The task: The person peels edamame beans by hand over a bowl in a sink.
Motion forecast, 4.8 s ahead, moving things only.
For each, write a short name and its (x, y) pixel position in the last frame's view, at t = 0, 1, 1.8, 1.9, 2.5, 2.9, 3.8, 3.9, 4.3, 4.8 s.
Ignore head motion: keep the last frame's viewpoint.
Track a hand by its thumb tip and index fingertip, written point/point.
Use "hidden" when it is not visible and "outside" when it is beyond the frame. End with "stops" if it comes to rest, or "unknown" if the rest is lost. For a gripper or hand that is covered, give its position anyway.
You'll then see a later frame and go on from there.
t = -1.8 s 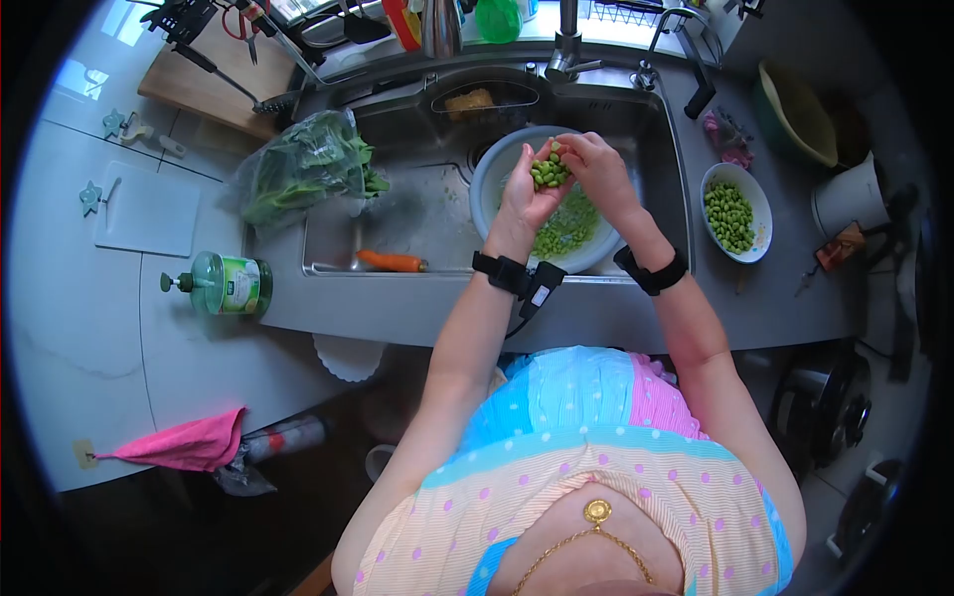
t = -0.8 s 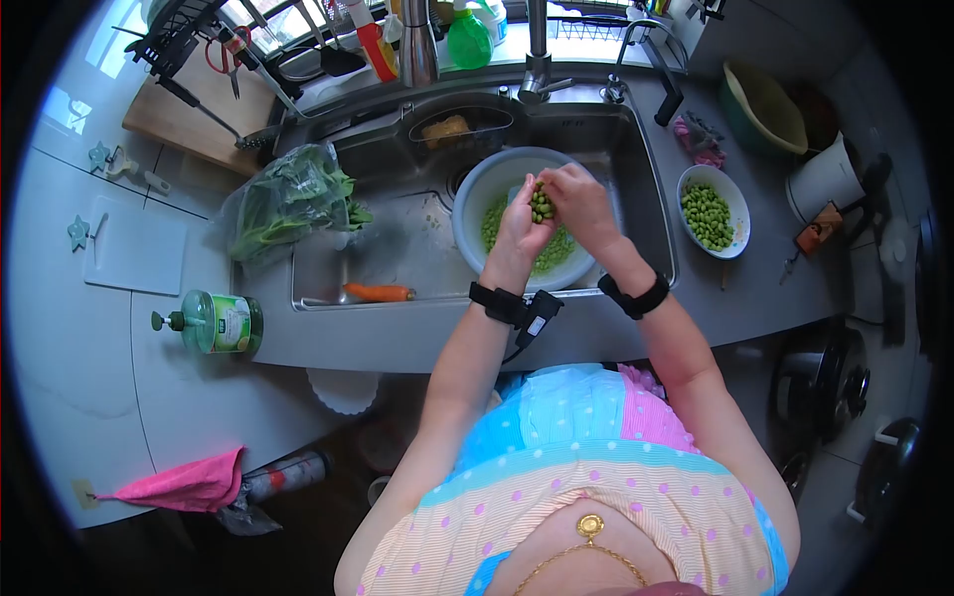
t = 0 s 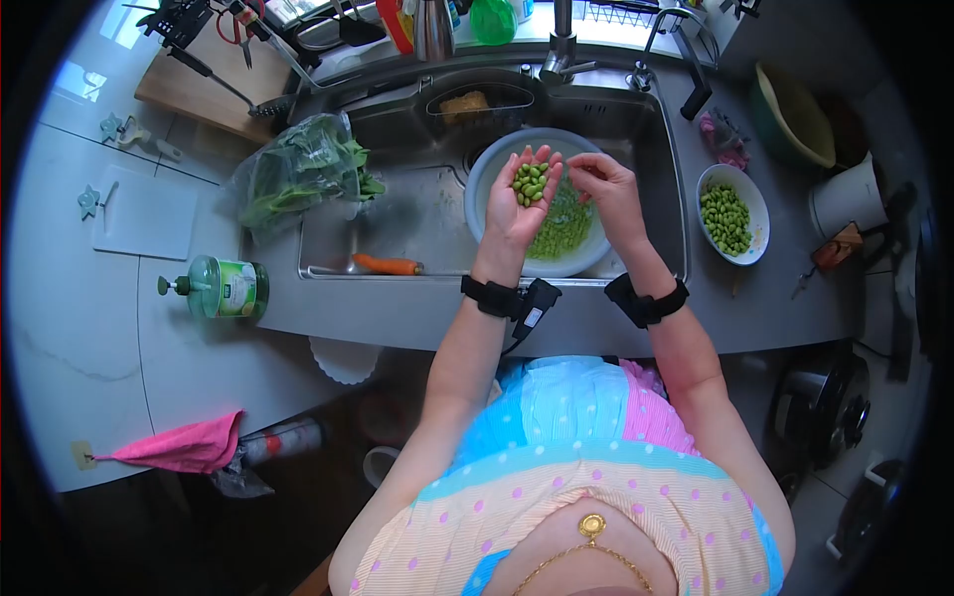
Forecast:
handful of green edamame beans: (529, 182) (533, 184) (532, 184) (534, 183) (537, 192) stops
left hand: (513, 155)/(528, 151) (509, 155)/(531, 152) (503, 158)/(530, 150) (507, 157)/(534, 148) (522, 163)/(538, 158) stops
right hand: (575, 172)/(572, 165) (586, 155)/(573, 153) (595, 154)/(585, 159) (581, 165)/(575, 169) (604, 157)/(594, 163) (567, 184)/(561, 176) (553, 192)/(552, 187) (551, 195)/(552, 193) (555, 191)/(558, 188) (601, 155)/(589, 155)

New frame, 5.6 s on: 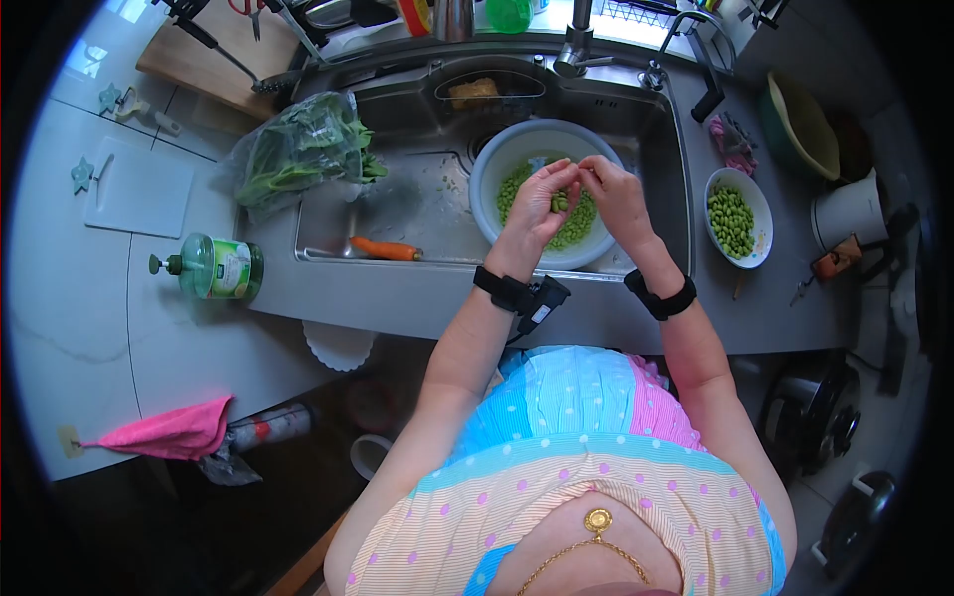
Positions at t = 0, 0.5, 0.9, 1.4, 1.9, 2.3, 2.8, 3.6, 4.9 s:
left hand: (566, 169)/(566, 163) (570, 169)/(570, 161) (535, 151)/(559, 147) (536, 153)/(572, 151) (544, 152)/(575, 152) (541, 152)/(570, 152) (551, 155)/(572, 151) (545, 155)/(566, 158) (577, 165)/(575, 156)
right hand: (587, 171)/(587, 168) (613, 164)/(603, 168) (631, 153)/(613, 162) (562, 177)/(561, 170) (567, 177)/(566, 174) (584, 170)/(581, 166) (579, 174)/(584, 168) (599, 158)/(596, 152) (597, 159)/(580, 158)

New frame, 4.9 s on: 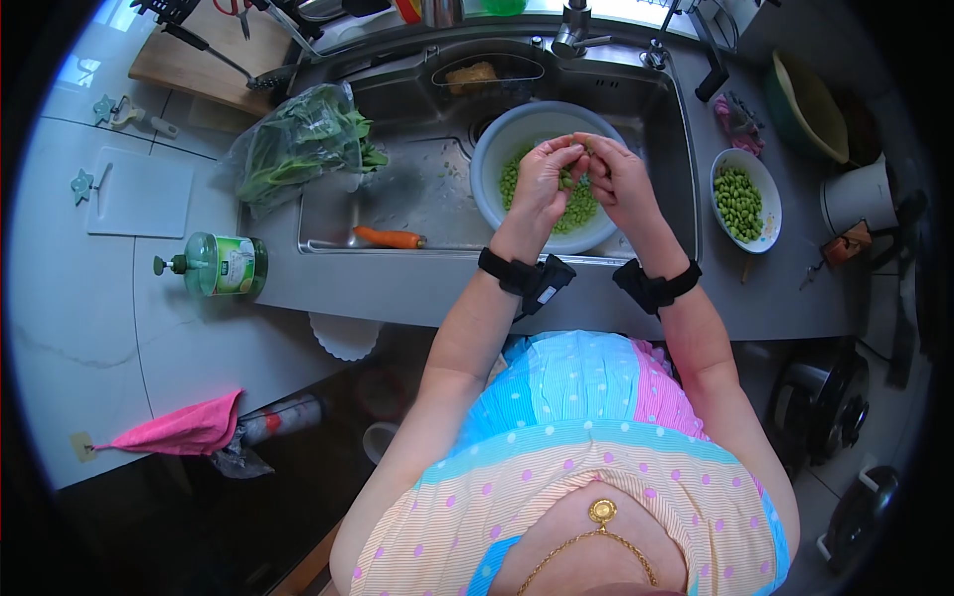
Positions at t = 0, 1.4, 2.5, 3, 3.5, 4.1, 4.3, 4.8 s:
handful of green edamame beans: (566, 179) (564, 183) (570, 179) (576, 181) (586, 182) (578, 173) (576, 170) (562, 154)
left hand: (577, 148)/(574, 138) (541, 143)/(570, 144) (551, 141)/(579, 141) (566, 142)/(592, 142) (579, 143)/(605, 145) (568, 133)/(595, 135) (565, 128)/(593, 131) (531, 118)/(569, 113)
right hand: (596, 141)/(579, 140) (573, 162)/(578, 162) (598, 154)/(594, 153) (660, 154)/(655, 140) (785, 196)/(784, 191) (809, 202)/(782, 186) (812, 200)/(789, 186) (631, 153)/(626, 142)

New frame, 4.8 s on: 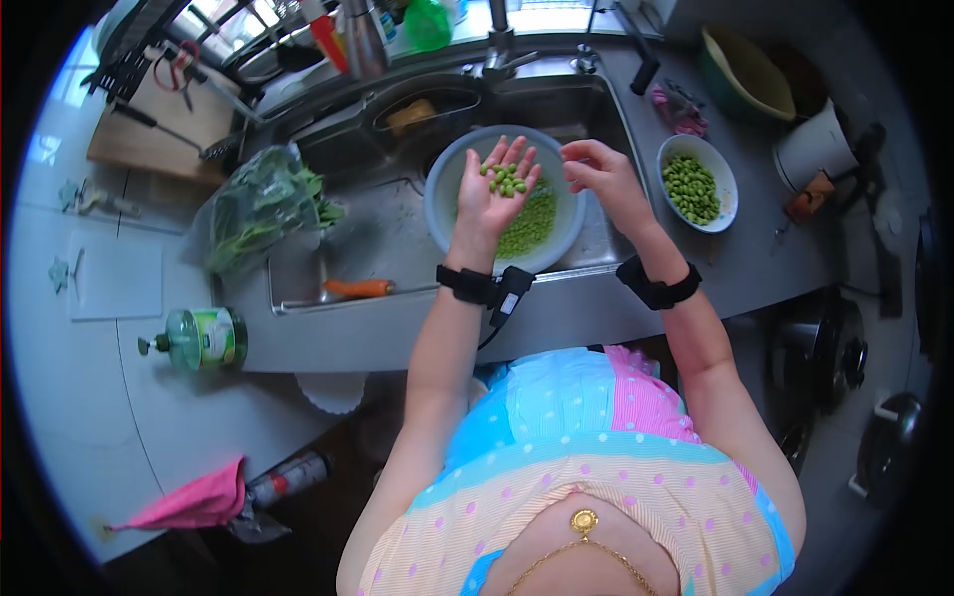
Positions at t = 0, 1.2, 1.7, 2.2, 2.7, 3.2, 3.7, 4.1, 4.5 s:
handful of green edamame beans: (505, 180) (480, 205) (491, 209) (487, 198) (489, 196) (483, 197) stops
left hand: (469, 151)/(505, 139) (466, 171)/(475, 166) (495, 175)/(491, 167) (478, 166)/(484, 161) (436, 169)/(486, 154) (435, 168)/(479, 154) (424, 170)/(472, 150) stops
right hand: (568, 166)/(563, 156) (508, 167)/(497, 164) (509, 174)/(500, 170) (532, 150)/(520, 143) (501, 181)/(496, 171) (524, 170)/(515, 174) (522, 178)/(504, 179) (530, 168)/(511, 174) (495, 201)/(496, 188)

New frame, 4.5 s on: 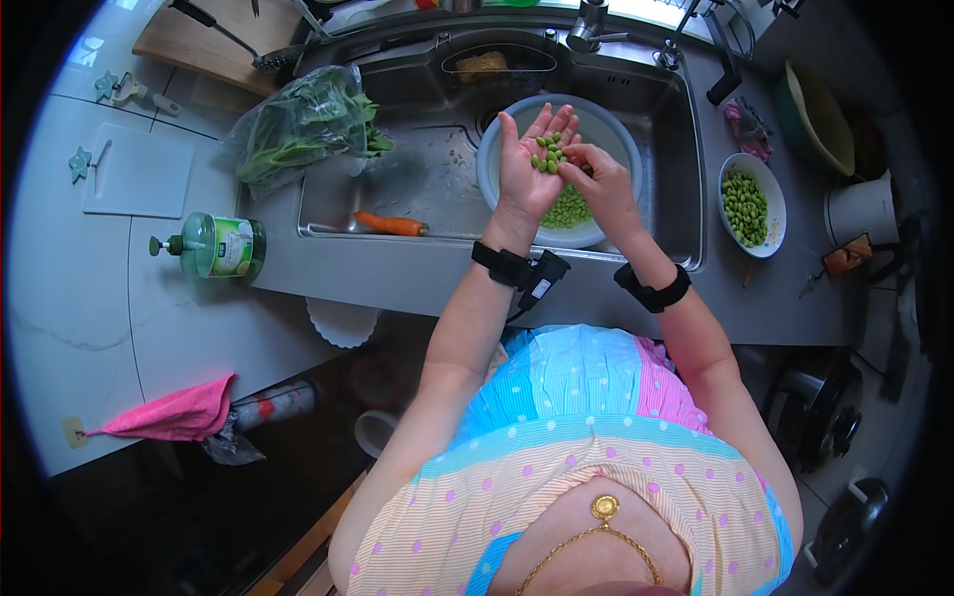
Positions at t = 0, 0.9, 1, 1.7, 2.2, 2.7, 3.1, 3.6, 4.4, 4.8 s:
handful of green edamame beans: (549, 153) (561, 175) (563, 177) (564, 181) (555, 168) (561, 167) (557, 164) (575, 163) (580, 179) (575, 179)
left hand: (500, 115)/(554, 107) (570, 144)/(576, 142) (577, 146)/(580, 143) (586, 154)/(586, 148) (559, 135)/(569, 129) (526, 119)/(579, 125) (519, 118)/(571, 121) (533, 115)/(590, 120) (595, 146)/(604, 145) (596, 148)/(600, 141)
right hand: (566, 165)/(568, 152) (596, 155)/(596, 146) (594, 156)/(596, 148) (602, 161)/(601, 150) (633, 138)/(621, 138) (580, 154)/(579, 147) (614, 147)/(607, 145) (600, 171)/(597, 159) (618, 155)/(606, 147) (631, 148)/(612, 145)

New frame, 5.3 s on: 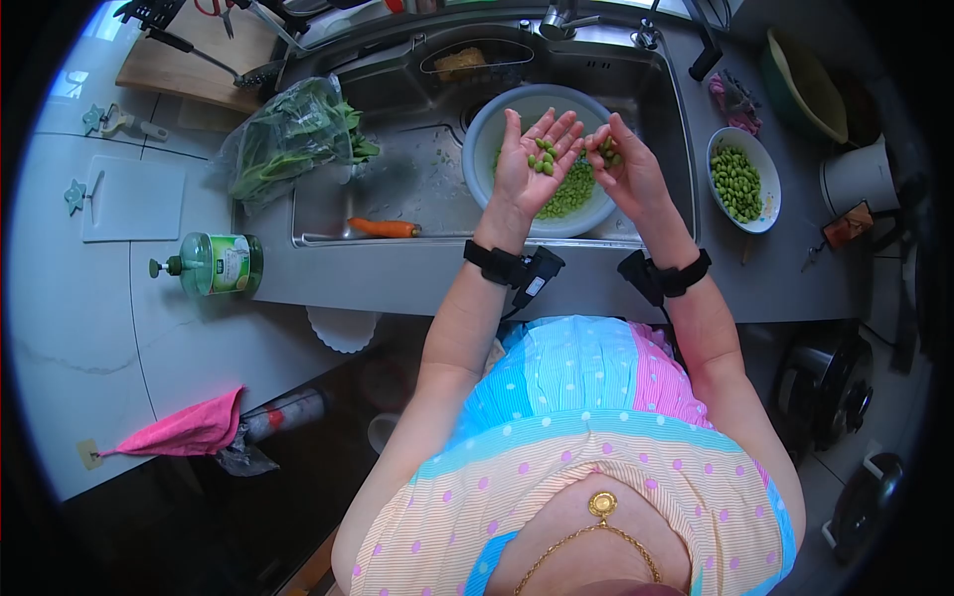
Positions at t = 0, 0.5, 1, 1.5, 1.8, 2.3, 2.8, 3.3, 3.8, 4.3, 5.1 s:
handful of green edamame beans: (543, 156) (550, 165) (535, 161) (536, 165) (543, 164) (552, 159) (545, 156) (553, 162) (564, 172) (539, 173) (512, 150)
left hand: (505, 111)/(555, 112) (504, 114)/(565, 115) (527, 123)/(540, 119) (532, 129)/(540, 125) (541, 129)/(550, 124) (527, 113)/(559, 115) (484, 115)/(552, 103) (501, 115)/(560, 109) (519, 119)/(578, 119) (526, 123)/(548, 120) (511, 105)/(525, 103)
right hand: (617, 119)/(601, 138) (557, 148)/(556, 140) (587, 128)/(575, 123) (700, 128)/(691, 124) (796, 168)/(774, 159) (744, 148)/(740, 137) (562, 145)/(558, 136) (567, 156)/(563, 151) (582, 171)/(578, 162) (601, 128)/(597, 121) (641, 135)/(635, 127)

